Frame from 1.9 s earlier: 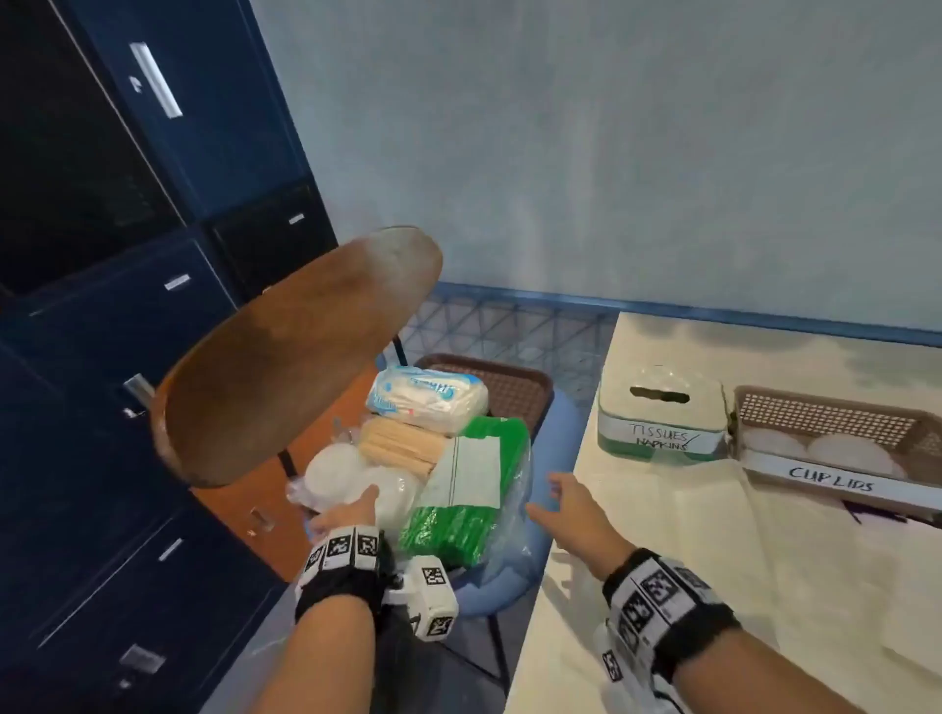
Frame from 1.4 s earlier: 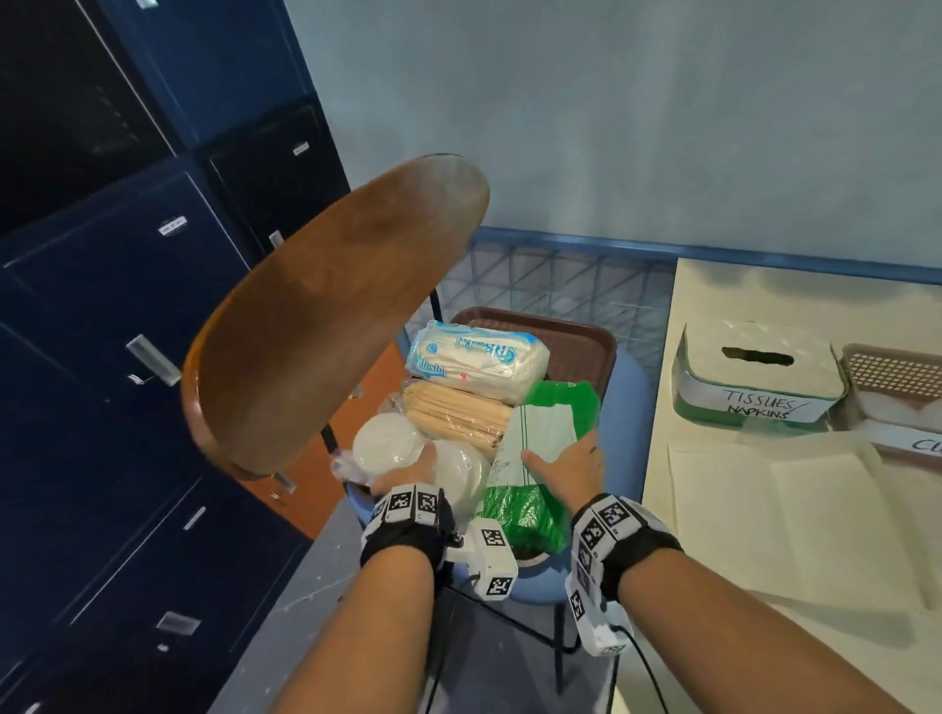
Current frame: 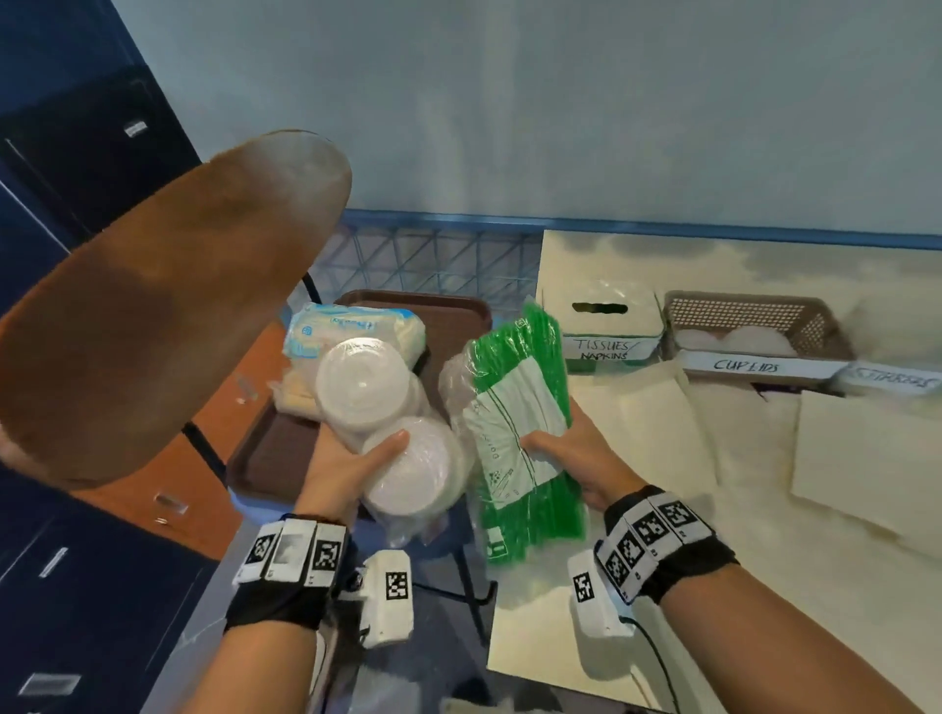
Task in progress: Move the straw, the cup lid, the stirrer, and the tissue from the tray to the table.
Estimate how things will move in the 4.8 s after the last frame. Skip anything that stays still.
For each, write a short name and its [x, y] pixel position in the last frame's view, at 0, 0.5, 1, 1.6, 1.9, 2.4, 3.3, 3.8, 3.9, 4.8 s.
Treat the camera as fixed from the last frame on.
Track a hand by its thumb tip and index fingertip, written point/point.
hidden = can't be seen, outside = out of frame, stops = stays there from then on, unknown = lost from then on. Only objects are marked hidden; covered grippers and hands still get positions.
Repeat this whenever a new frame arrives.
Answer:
pack of green straws: [520, 434] [723, 535] [743, 579] [745, 560] [745, 558] [728, 535] stops
pack of wooden stirrers: [297, 395] [297, 395] [297, 395] [297, 395] [297, 395] [297, 395] [344, 400] [345, 411] [345, 413] [603, 420]
blue and white tissue pack: [353, 331] [353, 331] [353, 331] [353, 331] [353, 331] [353, 331] [342, 336] [355, 356] [352, 358] [663, 355]
clear zip bag: [390, 434] [687, 558] [745, 662] [764, 620] [746, 619] [775, 618] stops
stack of white cup lids: [362, 383] [598, 472] [606, 580] [607, 540] [588, 535] stops
stack of white cup lids: [414, 467] [651, 587] [704, 672] [708, 620] [686, 619] [673, 625] stops
left hand: [409, 435]/[373, 399] [625, 544]/[544, 477] [664, 628]/[550, 595] [661, 566]/[573, 579] [627, 576]/[540, 575] [433, 450]/[374, 459] [342, 389]/[311, 430] [339, 372]/[331, 412] [339, 377]/[337, 411] [622, 383]/[607, 366]
right hand: [519, 445]/[528, 404] [723, 531]/[694, 469] [744, 580]/[687, 507] [725, 545]/[700, 475] [728, 542]/[704, 490] [758, 457]/[709, 380] [340, 338]/[375, 305] [351, 369]/[399, 344] [332, 382]/[389, 349] [663, 389]/[704, 316]

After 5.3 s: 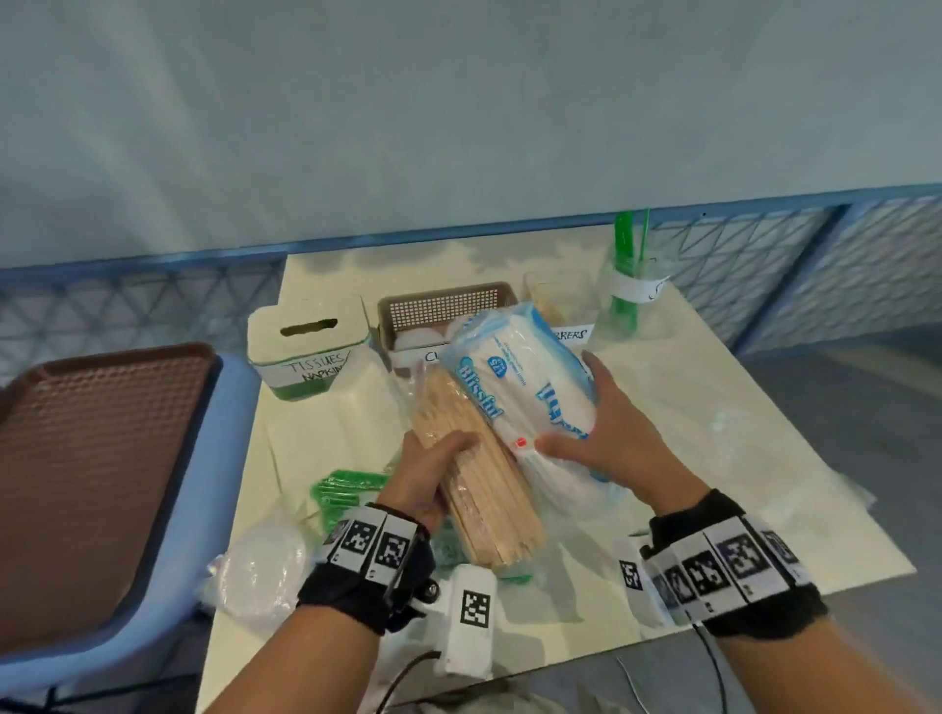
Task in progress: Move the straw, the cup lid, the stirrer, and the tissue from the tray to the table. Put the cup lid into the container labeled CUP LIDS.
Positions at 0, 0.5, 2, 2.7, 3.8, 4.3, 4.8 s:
pack of wooden stirrers: [477, 471] [580, 514] [644, 523] [568, 495] stops
blue and white tissue pack: [533, 405] [667, 493] [712, 473] [697, 473] stops
clear zip bag: [265, 574] [265, 574] [265, 574] [298, 620] [355, 427] [428, 396] [472, 406]
stack of white cup lids: [265, 567] [265, 567] [265, 567] [260, 568] [372, 366] [479, 360] hidden
stack of white cup lids: [348, 628] [348, 628] [348, 628] [336, 633] [398, 456] [482, 437] hidden
left hand: [477, 438]/[458, 422] [575, 488]/[540, 477] [605, 500]/[577, 491] [278, 582]/[248, 632] [334, 415]/[346, 431] [385, 349]/[380, 353] [464, 367]/[466, 369]
right hand: [535, 441]/[580, 349] [699, 536]/[690, 461] [654, 489]/[649, 400] [312, 615]/[320, 560] [390, 408]/[396, 382] [499, 384]/[493, 392] [467, 363]/[475, 352]

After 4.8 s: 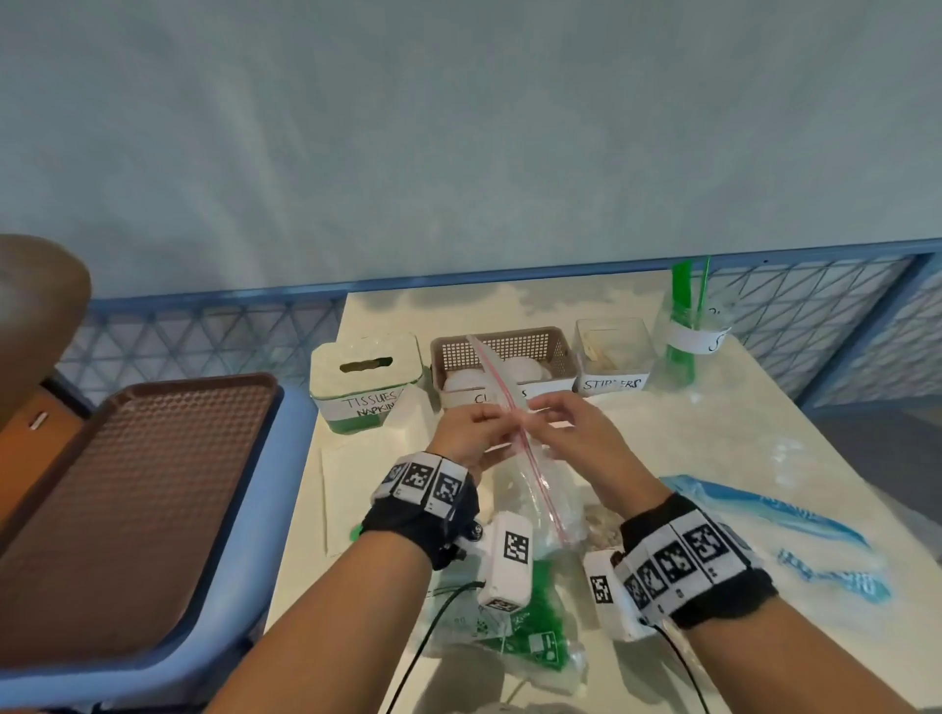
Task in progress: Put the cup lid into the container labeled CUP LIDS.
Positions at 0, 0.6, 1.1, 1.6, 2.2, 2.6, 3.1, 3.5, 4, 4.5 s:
clear zip bag: [533, 464] [532, 456] [537, 453] [535, 464] [551, 464] [553, 467] [559, 467] [555, 479] [530, 495] [522, 460]
stack of white cup lids: hidden hidden [532, 445] [525, 437] [517, 429] [521, 429] [531, 424] [527, 416] [508, 419] [511, 294]
left hand: [519, 416]/[520, 418] [523, 402]/[523, 410] [486, 414]/[488, 413] [486, 420]/[490, 429] [488, 429]/[496, 436] [516, 410]/[496, 425] [523, 404]/[500, 397] [516, 389]/[526, 372] [474, 415]/[480, 415] [460, 283]/[482, 347]
right hand: [522, 413]/[530, 402] [529, 402]/[525, 409] [612, 403]/[616, 390] [520, 436]/[513, 425] [500, 452]/[539, 409] [498, 446]/[539, 411] [516, 440]/[556, 403] [502, 438]/[528, 406] [508, 438]/[520, 385] [512, 328]/[521, 258]

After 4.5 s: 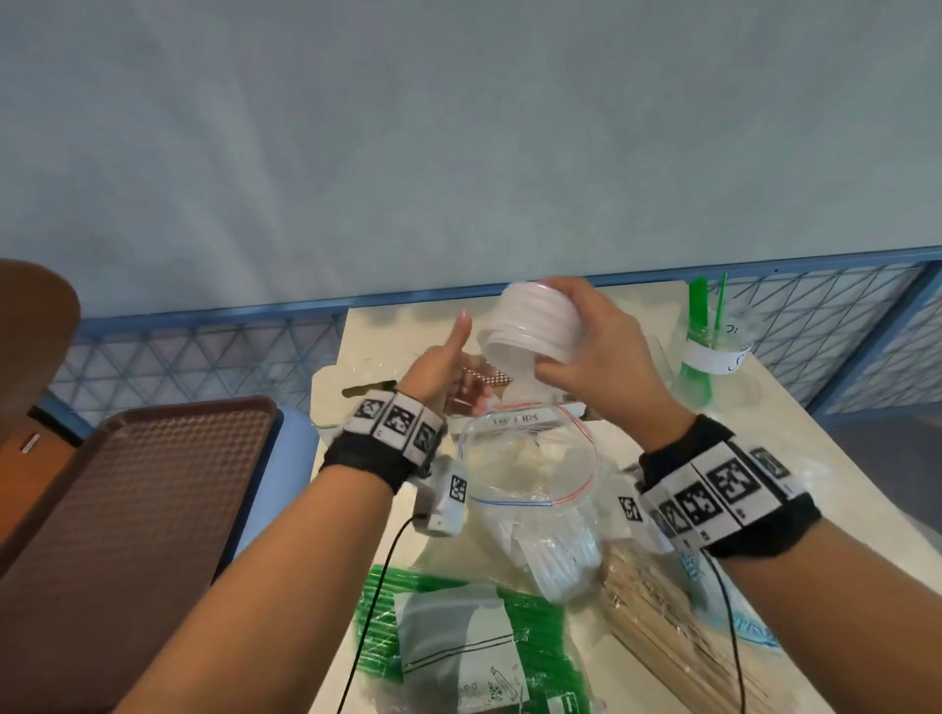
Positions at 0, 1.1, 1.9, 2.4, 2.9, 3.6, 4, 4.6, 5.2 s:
stack of white cup lids: [530, 327] [480, 369] [477, 398] [479, 383] [471, 389] stops
stack of white cup lids: [558, 554] [558, 554] [558, 554] [558, 554] [558, 554] [558, 554] [550, 545] [535, 442] [562, 401]
left hand: [471, 310]/[495, 377] [482, 330]/[450, 352] [464, 392]/[440, 372] [500, 378]/[477, 350] [497, 526]/[513, 489] [504, 508]/[509, 495] [518, 543]/[518, 517] [531, 453]/[505, 441] [486, 441]/[479, 451]
right hand: [530, 362]/[538, 286] [473, 345]/[485, 358] [469, 371]/[485, 385] [504, 342]/[509, 333] [513, 438]/[509, 436] [525, 499]/[538, 465] [526, 512]/[546, 460] [540, 475]/[559, 411] [562, 417]/[594, 363]

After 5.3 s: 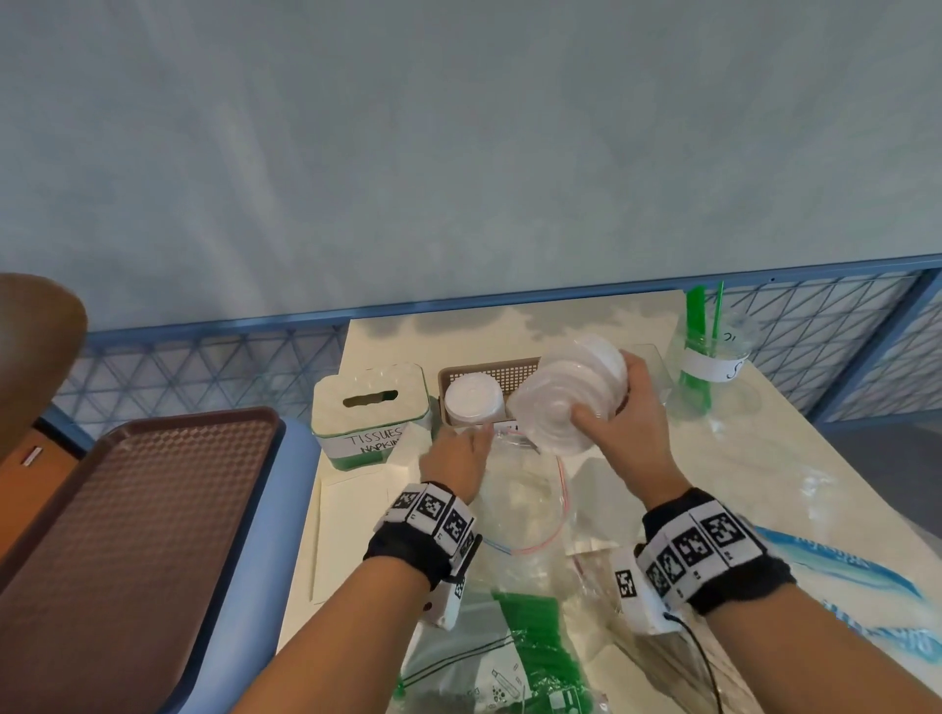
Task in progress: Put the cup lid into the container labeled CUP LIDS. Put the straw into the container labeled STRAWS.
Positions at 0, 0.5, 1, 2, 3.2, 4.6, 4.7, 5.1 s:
clear zip bag: [523, 515] [531, 517] [531, 517] [531, 517] [531, 517] [511, 423] [512, 426] [530, 428]
stack of white cup lids: [570, 395] [523, 376] [538, 361] [535, 393] [536, 381] hidden hidden hidden
left hand: [484, 420]/[482, 435] [507, 338]/[523, 362] [515, 337]/[523, 347] [526, 390]/[508, 380] [519, 374]/[511, 358] [451, 377]/[466, 395] [455, 376]/[470, 393] [451, 401]/[454, 408]
right hand: [569, 407]/[602, 352] [543, 404]/[515, 350] [568, 320]/[544, 333] [545, 379]/[550, 371] [548, 360]/[560, 344] [571, 383]/[580, 361] [536, 431]/[545, 371] [614, 354]/[601, 351]

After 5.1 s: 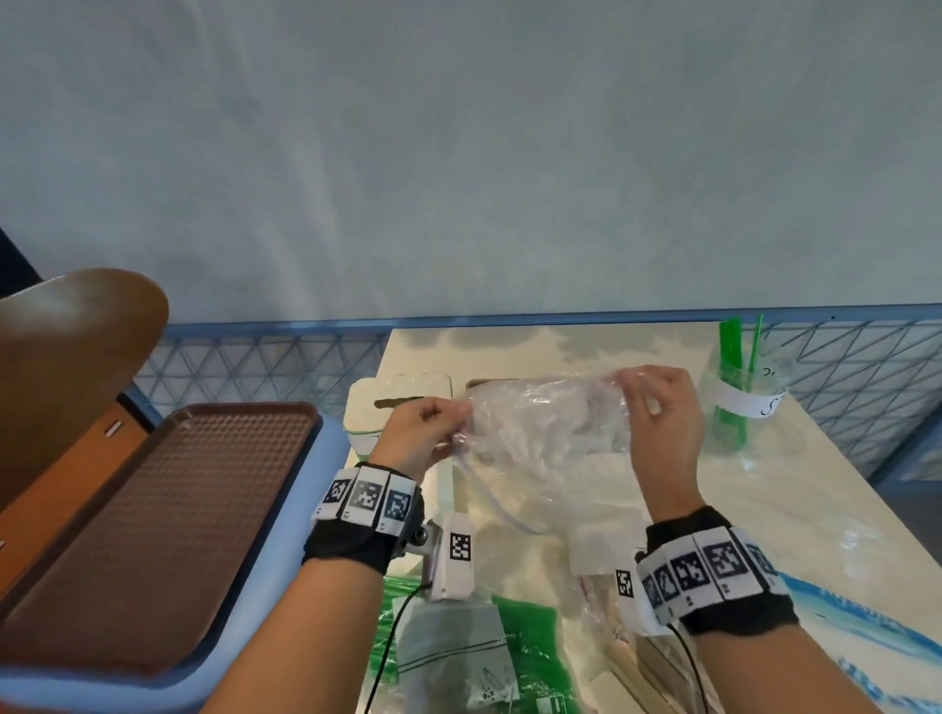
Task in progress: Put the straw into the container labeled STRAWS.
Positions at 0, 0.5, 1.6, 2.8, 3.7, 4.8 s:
clear zip bag: [542, 442] [534, 445] [457, 414] [468, 409] [418, 426] [373, 689]
left hand: [466, 407]/[467, 414] [535, 413]/[519, 352] [489, 336]/[486, 340] [407, 435]/[377, 376] [297, 446]/[263, 445] [239, 693]/[251, 672]
right hand: [625, 375]/[614, 372] [548, 349]/[538, 363] [562, 382]/[580, 387] [546, 371]/[535, 385] [470, 452]/[483, 479] [416, 709]/[410, 641]

